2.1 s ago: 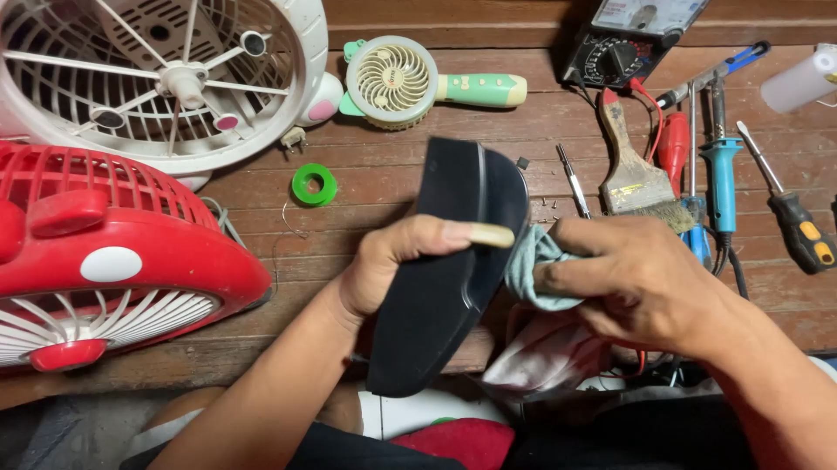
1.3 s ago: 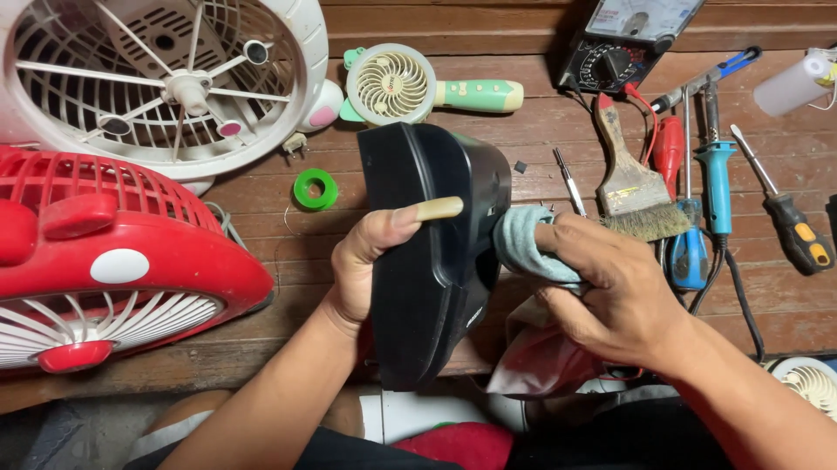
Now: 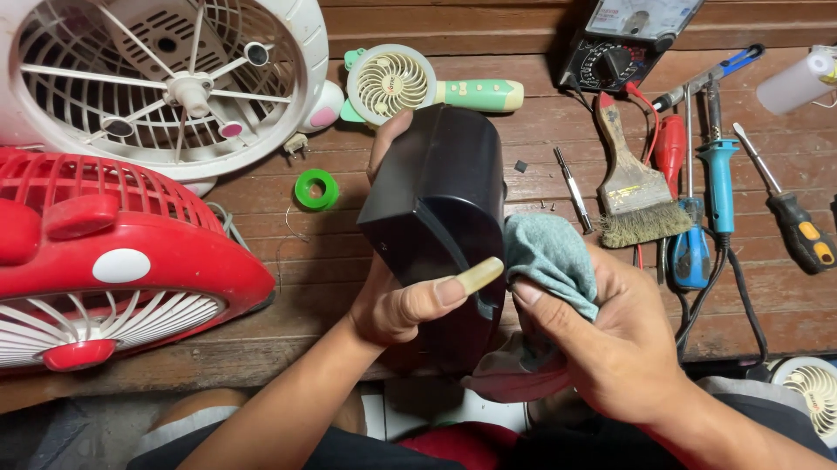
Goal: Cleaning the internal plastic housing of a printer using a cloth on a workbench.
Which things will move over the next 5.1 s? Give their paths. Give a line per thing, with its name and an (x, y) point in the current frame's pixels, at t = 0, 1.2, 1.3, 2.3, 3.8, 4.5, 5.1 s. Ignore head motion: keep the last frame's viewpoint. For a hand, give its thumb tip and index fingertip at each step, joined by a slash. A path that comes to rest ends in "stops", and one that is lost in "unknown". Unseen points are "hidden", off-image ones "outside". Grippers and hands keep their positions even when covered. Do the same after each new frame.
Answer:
black plastic printer housing: (442, 228) (394, 204) (395, 205) (380, 212) (393, 218) (473, 256) (423, 221)
light blue and pink cloth: (543, 290) (539, 308) (518, 328) (494, 332) (528, 312) (535, 281) (523, 316)
left hand: (483, 271)/(409, 115) (324, 193)/(343, 143) (328, 197)/(342, 144) (323, 208)/(343, 155) (331, 189)/(346, 140) (499, 295)/(451, 168) (416, 226)/(384, 156)
right hand: (519, 291)/(537, 302) (524, 323)/(526, 307) (511, 354)/(510, 339) (485, 377)/(467, 359) (518, 346)/(548, 350) (511, 339)/(499, 239) (538, 382)/(542, 377)

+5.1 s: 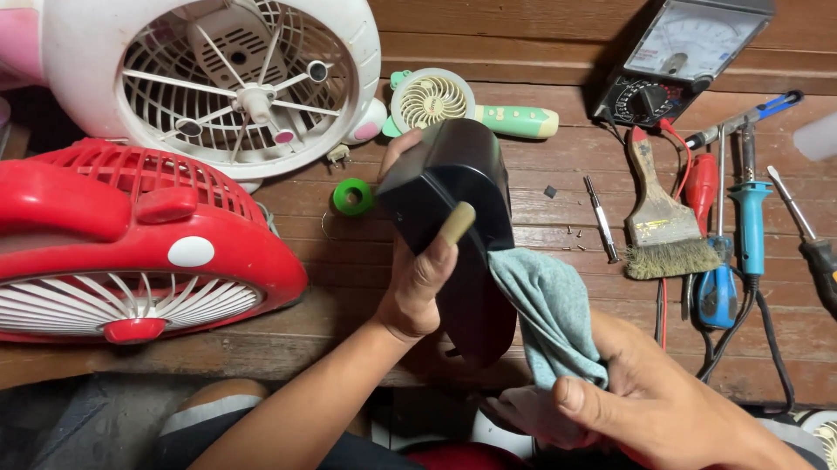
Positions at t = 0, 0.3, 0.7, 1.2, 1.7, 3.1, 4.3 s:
black plastic printer housing: (458, 228) (498, 237) (463, 219) (456, 227) (500, 246) (450, 228) (471, 265)
light blue and pink cloth: (549, 326) (575, 316) (561, 330) (572, 329) (563, 279) (555, 346) (553, 317)
left hand: (452, 232)/(426, 165) (530, 296)/(481, 157) (484, 262)/(430, 132) (426, 215)/(418, 127) (522, 281)/(485, 160) (379, 198)/(400, 148) (410, 235)/(433, 200)
right hand: (562, 389)/(564, 388) (583, 353)/(596, 369) (552, 356)/(604, 376) (567, 366)/(608, 382) (542, 316)/(556, 298) (547, 392)/(538, 348) (539, 345)/(567, 362)

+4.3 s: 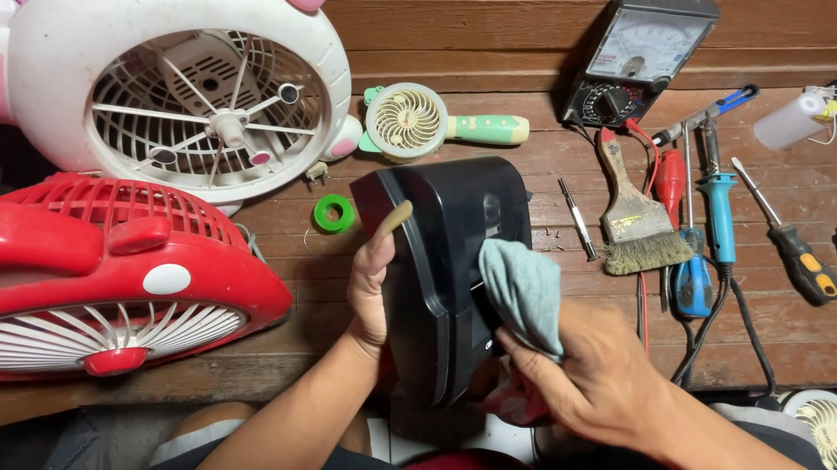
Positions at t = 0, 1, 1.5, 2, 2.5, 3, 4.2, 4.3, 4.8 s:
black plastic printer housing: (447, 268) (447, 270) (458, 286) (450, 308) (451, 309) (450, 304) (439, 256) (436, 254) (437, 243)
light blue and pink cloth: (523, 311) (528, 291) (522, 294) (530, 306) (531, 307) (530, 306) (578, 289) (574, 288) (525, 346)
left hand: (385, 242)/(408, 206) (383, 239)/(409, 204) (412, 209)/(464, 206) (440, 211)/(479, 207) (443, 214)/(485, 221) (432, 214)/(461, 199) (370, 187)/(426, 172) (363, 194)/(429, 176) (362, 193)/(399, 161)
right hand: (511, 339)/(540, 354) (531, 314)/(550, 346) (526, 321)/(522, 293) (553, 298)/(570, 295) (550, 301)/(559, 293) (549, 306)/(555, 294) (587, 273)/(599, 276) (560, 274)/(574, 265) (497, 249)/(500, 280)

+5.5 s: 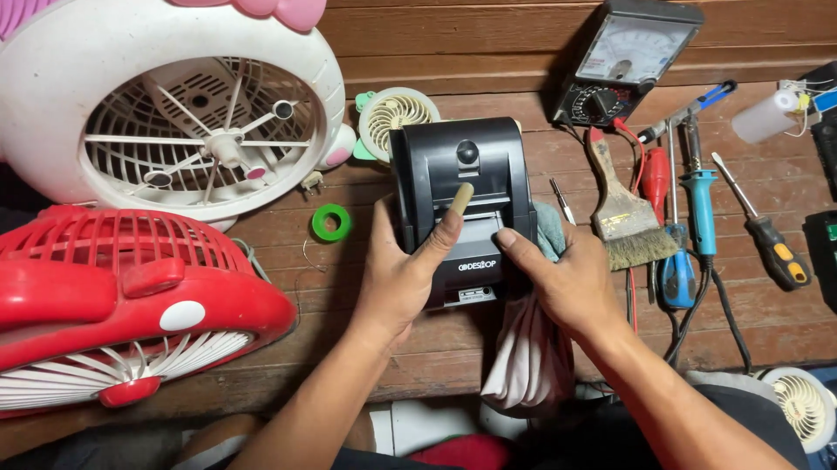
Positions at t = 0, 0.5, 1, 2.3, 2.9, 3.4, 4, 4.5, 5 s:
black plastic printer housing: (464, 213) (434, 195) (442, 197) (435, 205) (462, 219) (454, 219) (419, 206) (393, 196) (413, 204)
light blue and pink cloth: (534, 326) (514, 279) (503, 283) (511, 285) (557, 289) (543, 322) (542, 279) (523, 288) (520, 293)
left hand: (475, 210)/(433, 186) (450, 235)/(390, 214) (446, 240)/(405, 213) (422, 214)/(400, 213) (381, 198)/(407, 195) (380, 219)/(370, 185) (370, 187)/(366, 159) (317, 174)/(291, 138) (358, 189)/(338, 155)
right hand: (499, 233)/(537, 265) (511, 261)/(535, 285) (481, 275)/(491, 289) (507, 266)/(519, 275) (556, 205)/(562, 257) (502, 277)/(538, 281) (529, 272)/(567, 302) (525, 287)/(558, 321) (525, 275)/(519, 310)

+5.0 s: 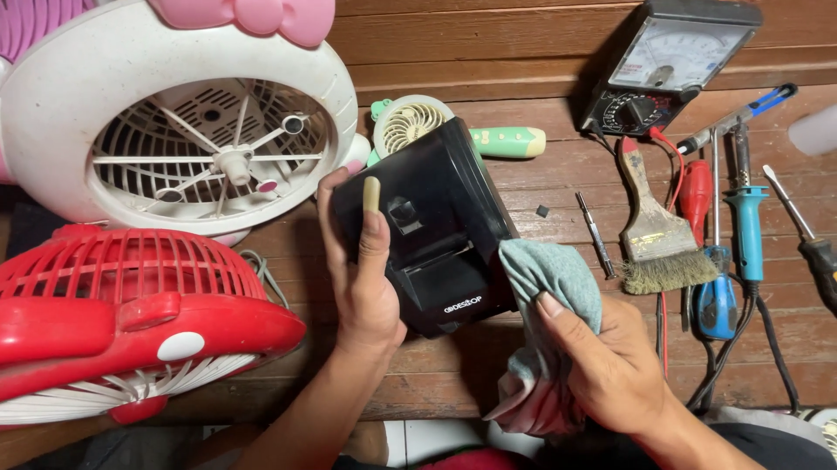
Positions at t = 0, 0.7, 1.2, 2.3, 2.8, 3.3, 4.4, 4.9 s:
black plastic printer housing: (429, 228) (435, 236) (411, 223) (453, 254) (455, 254) (458, 258) (478, 240) (483, 244)
light blue and pink cloth: (543, 324) (544, 320) (552, 335) (573, 342) (575, 350) (561, 346) (568, 328) (568, 331)
left hand: (370, 215)/(352, 174) (390, 219)/(360, 177) (336, 203)/(331, 181) (436, 203)/(388, 183) (461, 228)/(371, 190) (470, 250)/(377, 213) (520, 334)/(469, 262) (445, 300)/(457, 243)
right hand: (548, 305)/(540, 342) (544, 297)/(545, 344) (557, 303)/(529, 303) (566, 313)/(581, 341) (564, 313)/(569, 341) (536, 315)/(555, 321) (545, 296)/(551, 313) (533, 297)/(550, 298)

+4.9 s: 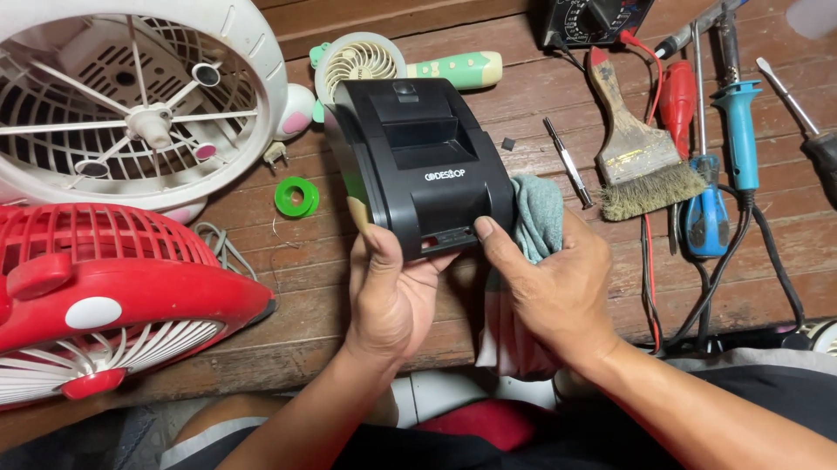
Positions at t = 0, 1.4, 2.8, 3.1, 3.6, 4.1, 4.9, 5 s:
black plastic printer housing: (421, 170) (387, 164) (391, 171) (390, 181) (389, 174) stops
light blue and pink cloth: (526, 255) (500, 267) (437, 306) (484, 273) (446, 300) (432, 300) (449, 294) (437, 307)
left hand: (376, 229)/(394, 173) (369, 167)/(376, 125) (381, 164)/(403, 143) stops
right hand: (485, 222)/(507, 223) (488, 242)/(491, 237) (434, 367)/(431, 281) (512, 238)/(477, 217) (461, 330)/(448, 265) (429, 363)/(436, 276) (451, 298)/(460, 257) (438, 299)/(436, 278)

